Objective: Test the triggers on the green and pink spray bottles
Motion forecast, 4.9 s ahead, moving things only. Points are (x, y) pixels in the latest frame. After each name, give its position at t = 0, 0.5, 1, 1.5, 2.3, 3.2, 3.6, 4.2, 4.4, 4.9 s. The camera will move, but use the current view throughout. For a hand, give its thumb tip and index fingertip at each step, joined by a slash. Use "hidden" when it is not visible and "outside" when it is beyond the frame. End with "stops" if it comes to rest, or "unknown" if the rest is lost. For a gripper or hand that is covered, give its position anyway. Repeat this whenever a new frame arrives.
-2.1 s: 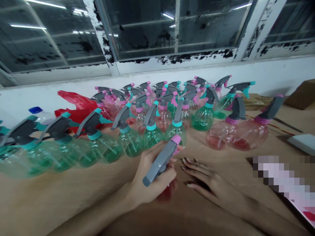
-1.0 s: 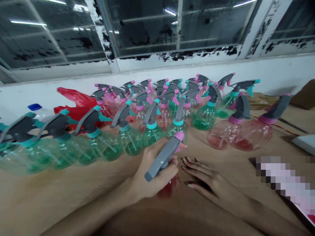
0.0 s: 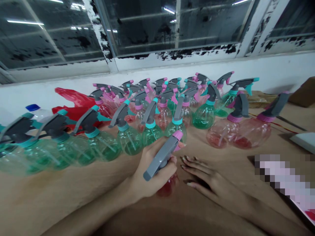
left hand: (173, 160)/(183, 153) (172, 162)/(180, 161) (173, 162)/(186, 156) (173, 161)/(185, 152) (173, 161)/(183, 157) (171, 160)/(181, 154) (170, 157)/(177, 155) (171, 156)/(177, 155) (171, 156)/(177, 155) (171, 159)/(178, 157)

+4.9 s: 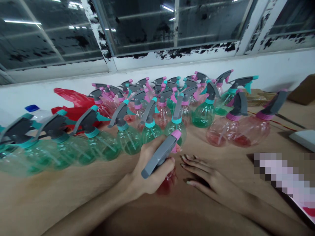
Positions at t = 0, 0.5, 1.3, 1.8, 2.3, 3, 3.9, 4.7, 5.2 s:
pink spray bottle with grey trigger head: (164, 168) (164, 169) (164, 168) (164, 168) (164, 168) (168, 164) (207, 144) (198, 126) (201, 123)
left hand: (171, 158)/(177, 156) (170, 158)/(177, 155) (170, 158)/(176, 155) (172, 156)/(176, 153) (168, 158)/(176, 156) (177, 152)/(182, 145) (222, 156)/(208, 126) (193, 173)/(204, 163) (188, 165)/(195, 156)
right hand: (191, 183)/(182, 165) (191, 183)/(182, 166) (191, 183)/(182, 166) (192, 184)/(182, 166) (191, 183)/(182, 166) (190, 187)/(182, 164) (213, 161)/(209, 143) (201, 133)/(206, 122) (212, 134)/(213, 118)

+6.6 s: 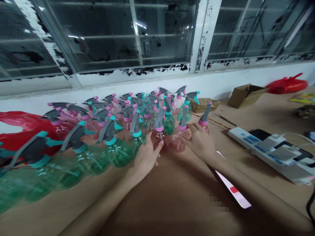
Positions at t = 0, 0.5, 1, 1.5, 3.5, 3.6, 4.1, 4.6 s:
pink spray bottle with grey trigger head: (181, 133) (177, 158) (135, 194) (124, 201) (123, 199) stops
left hand: (162, 142)/(152, 132) (162, 171)/(159, 154) (138, 183)/(140, 162) (132, 187)/(141, 177) (130, 186)/(139, 175) (131, 186)/(137, 181) (129, 191)/(136, 186) (130, 184)/(136, 180)
right hand: (179, 134)/(184, 128) (173, 165)/(180, 152) (120, 229)/(133, 185) (154, 208)/(149, 173) (158, 199)/(153, 174) stops

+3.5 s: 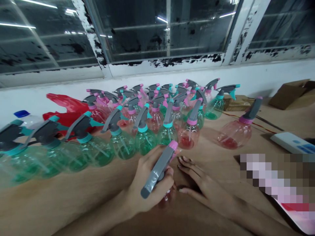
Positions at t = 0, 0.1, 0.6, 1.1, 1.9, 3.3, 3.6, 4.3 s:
left hand: (170, 171)/(180, 162) (170, 172)/(178, 167) (169, 175)/(178, 171) (170, 169)/(178, 166) (170, 168)/(174, 170) (168, 169)/(174, 167) stops

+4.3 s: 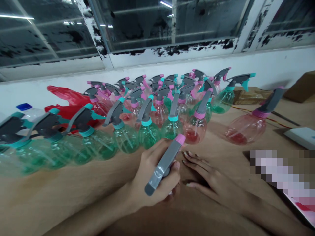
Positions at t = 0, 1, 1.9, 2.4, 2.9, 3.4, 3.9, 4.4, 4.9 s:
pink spray bottle with grey trigger head: (167, 176) (167, 177) (167, 176) (168, 175) (167, 176) (167, 176) (169, 173) (211, 168) (240, 146)
left hand: (177, 165)/(181, 163) (176, 165)/(183, 164) (176, 164)/(183, 155) (177, 163)/(183, 157) (177, 164)/(187, 159) (178, 163)/(184, 163) (180, 160)/(186, 151) (224, 157)/(230, 147) (267, 150)/(258, 118)
right hand: (191, 184)/(184, 161) (192, 184)/(184, 161) (192, 184)/(185, 161) (192, 184)/(184, 161) (192, 184)/(184, 160) (191, 184)/(184, 160) (191, 198)/(186, 157) (206, 204)/(201, 158) (232, 164)/(231, 142)

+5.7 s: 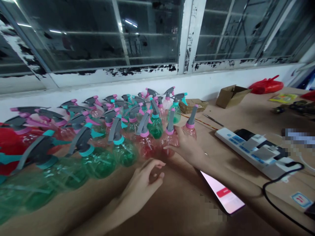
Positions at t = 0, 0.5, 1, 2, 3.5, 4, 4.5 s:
pink spray bottle with grey trigger head: (190, 129) (190, 129) (190, 129) (135, 194) hidden (77, 223) (84, 216)
left hand: (160, 174)/(166, 169) (162, 169)/(167, 166) (171, 165)/(174, 164) (134, 216)/(128, 171) unknown
right hand: (167, 145)/(170, 128) (168, 145)/(172, 127) (190, 134)/(195, 125) (128, 210)/(131, 201) (133, 209)/(129, 184) stops

